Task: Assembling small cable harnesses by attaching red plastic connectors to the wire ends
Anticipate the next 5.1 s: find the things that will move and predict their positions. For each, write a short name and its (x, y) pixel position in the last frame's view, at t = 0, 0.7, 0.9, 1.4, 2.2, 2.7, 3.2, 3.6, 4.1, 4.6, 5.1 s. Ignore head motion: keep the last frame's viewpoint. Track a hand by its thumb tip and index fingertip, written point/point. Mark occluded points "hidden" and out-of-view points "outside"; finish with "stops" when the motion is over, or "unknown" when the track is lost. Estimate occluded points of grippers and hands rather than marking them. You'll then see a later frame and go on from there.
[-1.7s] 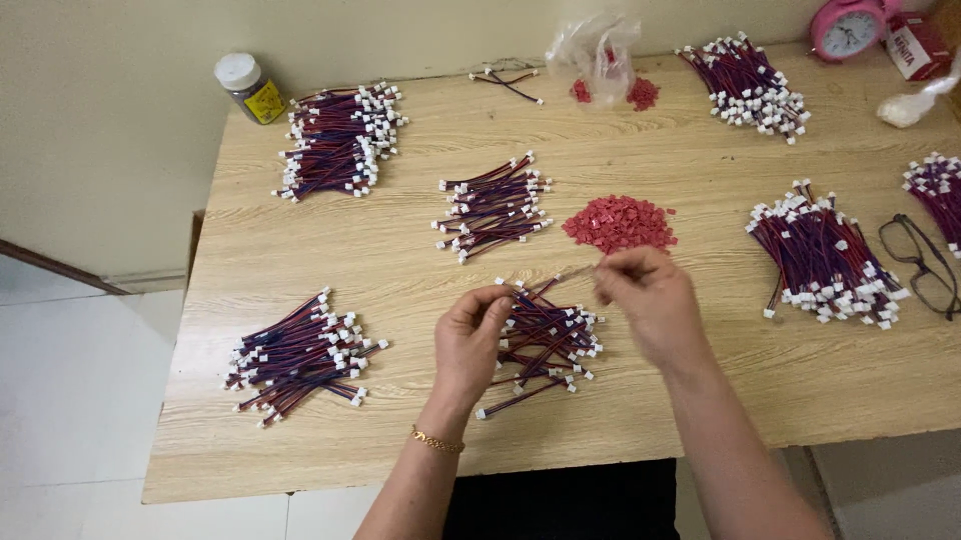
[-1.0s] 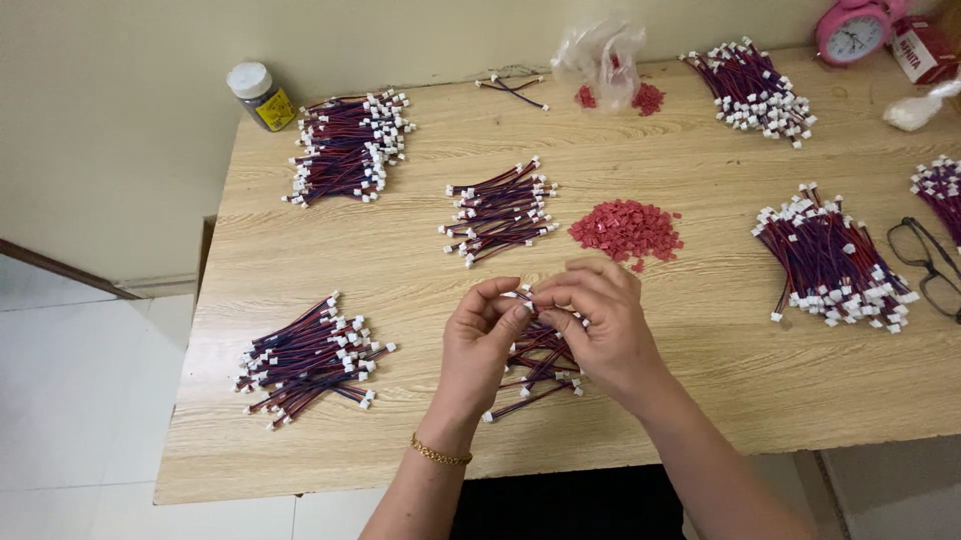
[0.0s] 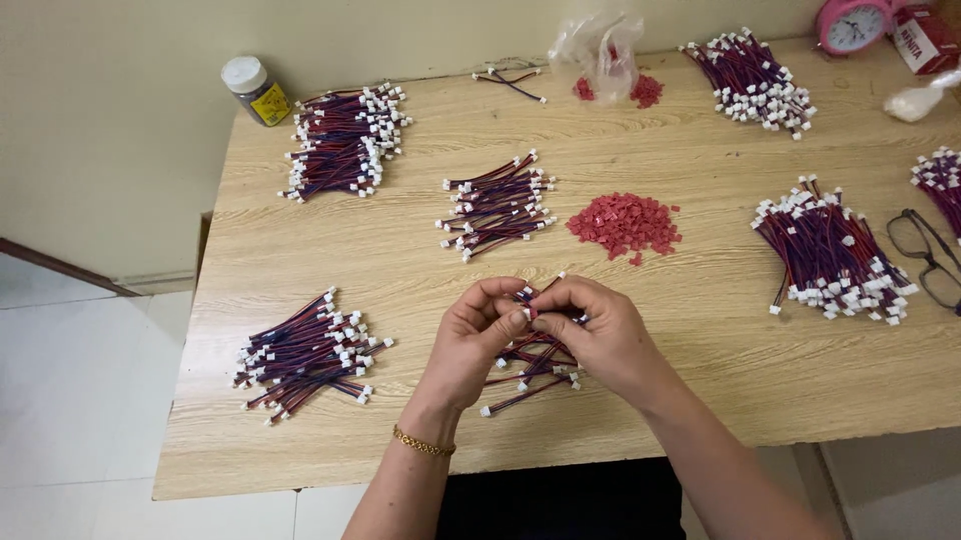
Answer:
red and blue cable with white plugs: (553, 314) (542, 336) (547, 335) (510, 237) (503, 237) hidden hidden hidden hidden hidden hidden
red and blue cable with white plugs: hidden hidden hidden hidden hidden (547, 290) (537, 289) (563, 270) (564, 288) (563, 280) (575, 282)
small red plastic connector: hidden hidden hidden hidden hidden hidden (564, 286) (548, 292) (544, 291) (541, 296) (538, 300)
left hand: (528, 314)/(522, 285) (536, 342)/(542, 301) (541, 341)/(552, 302) (479, 221)/(477, 211) (508, 319)/(505, 302) (518, 307)/(516, 290) (510, 301)/(506, 284) (520, 296)/(517, 280) (525, 296)/(525, 286) (516, 292)/(516, 280) (521, 297)/(517, 285)
right hand: (532, 318)/(531, 305) (540, 340)/(536, 335) (536, 337)/(534, 331) (620, 268)/(628, 257) (622, 257)/(626, 255) (597, 271)/(594, 258) (569, 290)/(566, 277) (548, 300)/(550, 282) (550, 298)/(544, 285) (568, 289)/(564, 276) (540, 305)/(539, 290)

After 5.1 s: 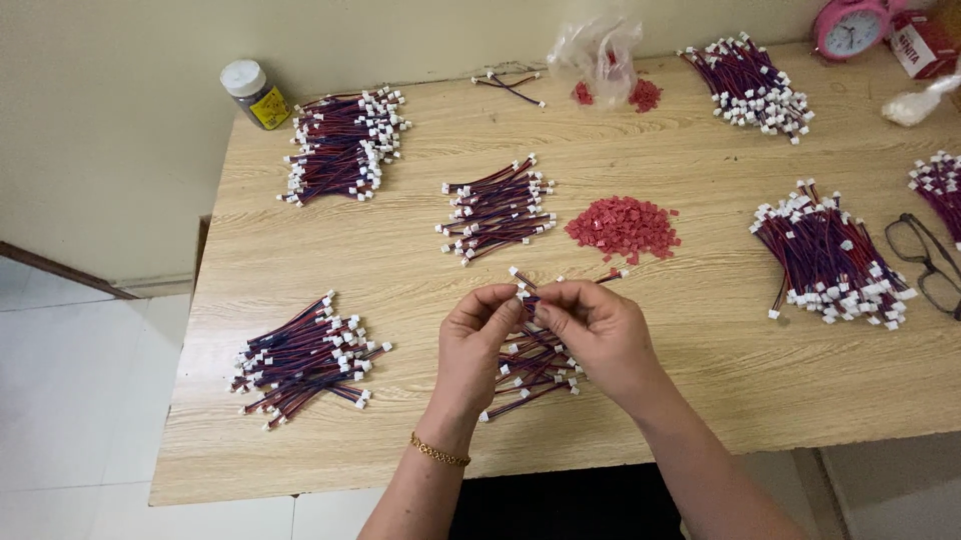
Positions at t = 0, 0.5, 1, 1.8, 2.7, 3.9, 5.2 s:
red and blue cable with white plugs: (574, 288) (554, 312) (549, 320) (539, 257) hidden hidden hidden
red and blue cable with white plugs: hidden hidden hidden hidden (537, 288) (560, 293) (532, 334)
left hand: (519, 303)/(515, 291) (523, 307)/(514, 286) (525, 322)/(514, 291) (500, 268)/(494, 242) (520, 275)/(520, 268) (507, 294)/(508, 280) (519, 330)/(514, 296)
right hand: (539, 311)/(537, 296) (533, 310)/(527, 297) (529, 327)/(521, 310) (581, 273)/(580, 259) (611, 266)/(622, 269) (531, 303)/(528, 290) (530, 337)/(522, 331)

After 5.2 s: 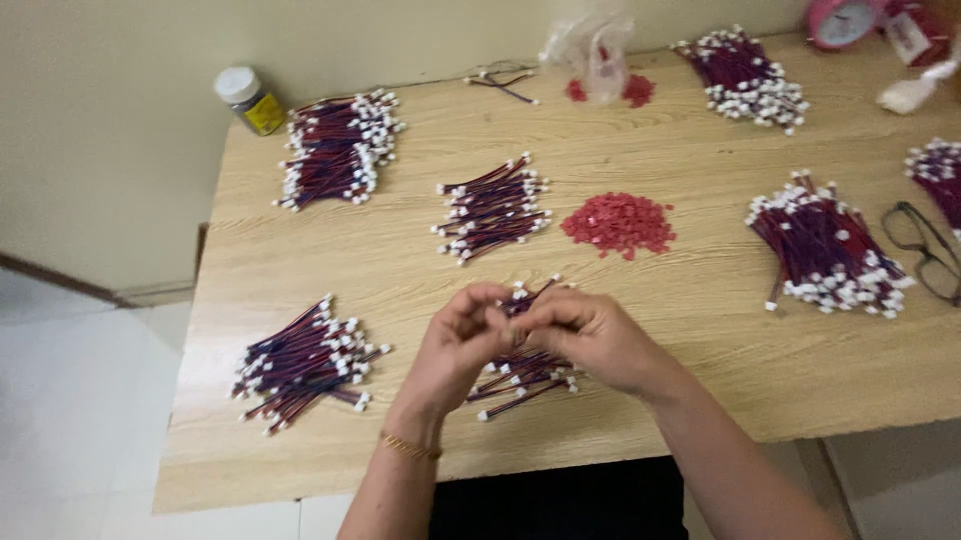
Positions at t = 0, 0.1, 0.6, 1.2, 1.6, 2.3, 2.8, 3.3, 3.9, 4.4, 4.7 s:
red and blue cable with white plugs: (526, 333) (532, 339) (531, 317) (500, 233) hidden hidden hidden hidden hidden hidden hidden
red and blue cable with white plugs: hidden hidden hidden hidden (523, 316) (542, 293) (545, 310) (538, 315) (528, 262) (499, 236) hidden
small red plastic connector: hidden hidden hidden hidden hidden (538, 294) (524, 307) (524, 314) hidden hidden hidden
left hand: (513, 329)/(507, 295) (518, 359)/(512, 312) (516, 324)/(516, 296) (490, 287)/(486, 262) (494, 322)/(493, 308) (517, 297)/(509, 278) (518, 309)/(510, 296) (520, 313)/(510, 292) (483, 266)/(481, 253) (466, 266)/(463, 248) (498, 335)/(496, 321)
right hand: (523, 336)/(515, 330) (516, 357)/(509, 346) (514, 317)/(514, 316) (598, 252)/(610, 252) (606, 252)/(611, 251) (545, 300)/(541, 285) (525, 309)/(520, 296) (527, 315)/(516, 305) (572, 259)/(567, 247) (583, 248)/(592, 246) (576, 273)/(582, 268)

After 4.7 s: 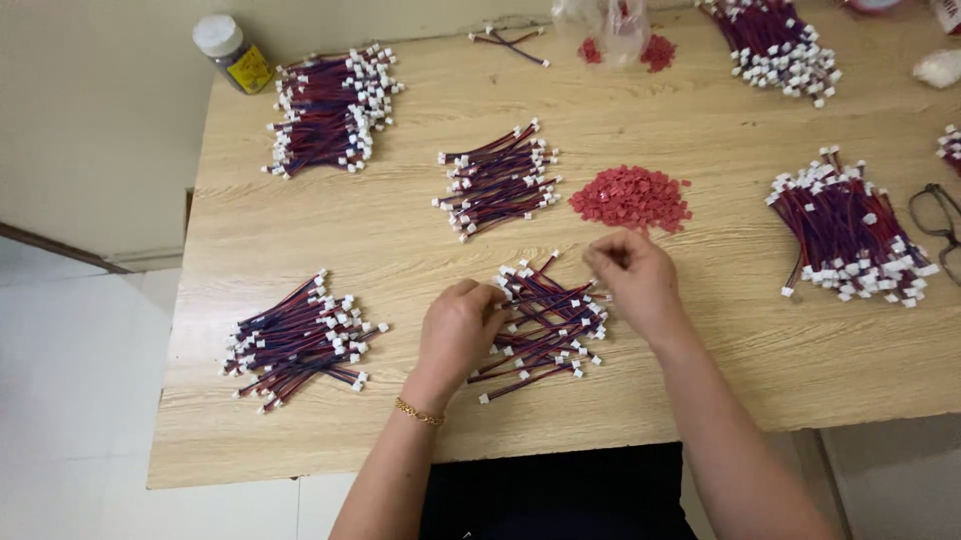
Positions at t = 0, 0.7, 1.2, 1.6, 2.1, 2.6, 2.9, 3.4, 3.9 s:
red and blue cable with white plugs: (538, 305) (558, 265) (558, 291) (555, 305) (554, 305) (556, 305) (558, 304) (551, 312) (544, 271)
small red plastic connector: hidden (558, 284) (533, 295) (532, 304) (531, 302) (534, 301) (536, 301) (536, 314) hidden
left hand: (505, 317)/(503, 303) (518, 298)/(520, 286) (513, 293)/(507, 264) (523, 299)/(519, 273) (517, 299)/(511, 274) (529, 302)/(526, 275) (527, 301)/(523, 275) (532, 315)/(528, 281) (526, 275)/(525, 256)
right hand: (590, 255)/(597, 249) (561, 280)/(558, 270) (536, 292)/(532, 281) (532, 308)/(525, 294) (531, 305)/(527, 289) (527, 310)/(528, 295) (530, 311)/(537, 295) (538, 316)/(534, 311) (566, 281)/(568, 268)

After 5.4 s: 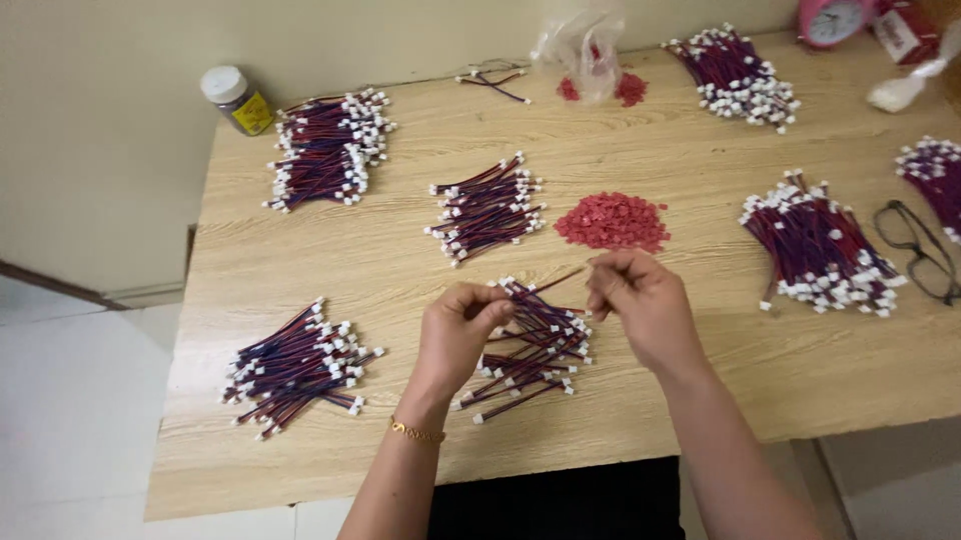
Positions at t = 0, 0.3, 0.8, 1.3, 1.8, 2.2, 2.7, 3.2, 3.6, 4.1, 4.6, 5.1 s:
red and blue cable with white plugs: (550, 285) (554, 269) (537, 293) (541, 307) (545, 310) (550, 285) (536, 259) (524, 273) (532, 275) (530, 264) (500, 235) (497, 239)
small red plastic connector: hidden (528, 305) (522, 305) (514, 305) (521, 309) (517, 301) (511, 291) (505, 280) (507, 279) hidden hidden hidden
left hand: (513, 307)/(508, 298) (512, 306)/(509, 285) (500, 298)/(502, 287) (506, 304)/(502, 291) (512, 306)/(506, 283) (516, 281)/(509, 255) (501, 253)/(495, 229) (505, 277)/(507, 243) (504, 274)/(508, 247) (514, 270)/(515, 234) (466, 240)/(459, 214) (507, 295)/(510, 278)
right hand: (598, 270)/(594, 264) (530, 321)/(530, 297) (516, 297)/(513, 287) (516, 307)/(507, 298) (516, 322)/(514, 289) (519, 282)/(522, 272) (509, 248)/(509, 236) (510, 279)/(509, 268) (510, 279)/(517, 268) (507, 271)/(514, 254) (624, 254)/(635, 245) (630, 253)/(639, 248)

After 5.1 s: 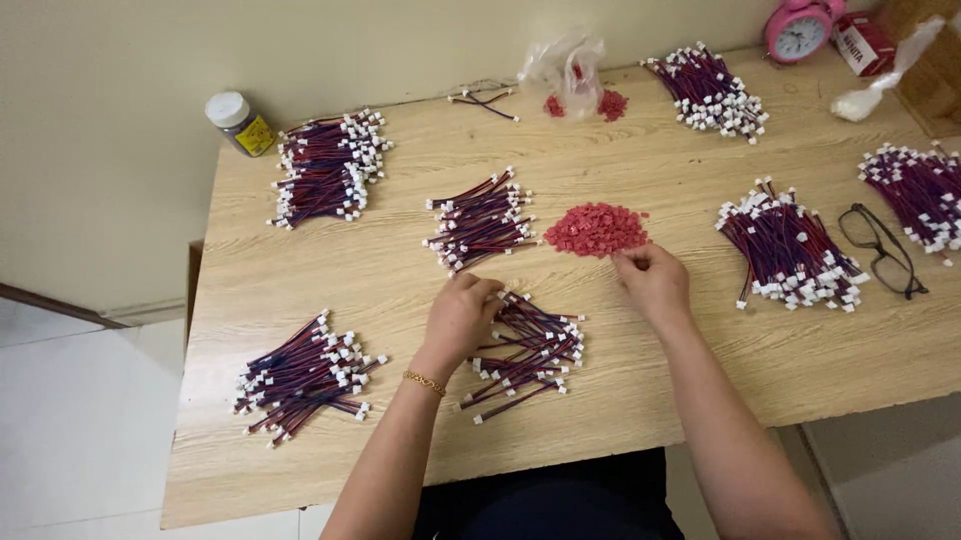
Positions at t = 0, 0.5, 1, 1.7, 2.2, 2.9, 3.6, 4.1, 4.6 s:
red and blue cable with white plugs: (522, 306) (525, 284) (519, 281) (531, 302) (524, 309) (527, 304) (523, 314) stops
small red plastic connector: hidden hidden (527, 286) (505, 300) (494, 306) (502, 299) (497, 310) stops
left hand: (501, 306)/(503, 290) (500, 302)/(496, 286) (505, 287)/(504, 275) (498, 297)/(493, 278) (485, 305)/(481, 284) (494, 301)/(487, 276) (493, 310)/(486, 283) stops
right hand: (613, 263)/(622, 259) (561, 271)/(560, 252) (524, 291)/(526, 275) (506, 302)/(498, 288) (496, 306)/(488, 292) (509, 304)/(506, 292) (503, 309)/(498, 303) (505, 310)/(498, 301) (506, 316)/(498, 306)

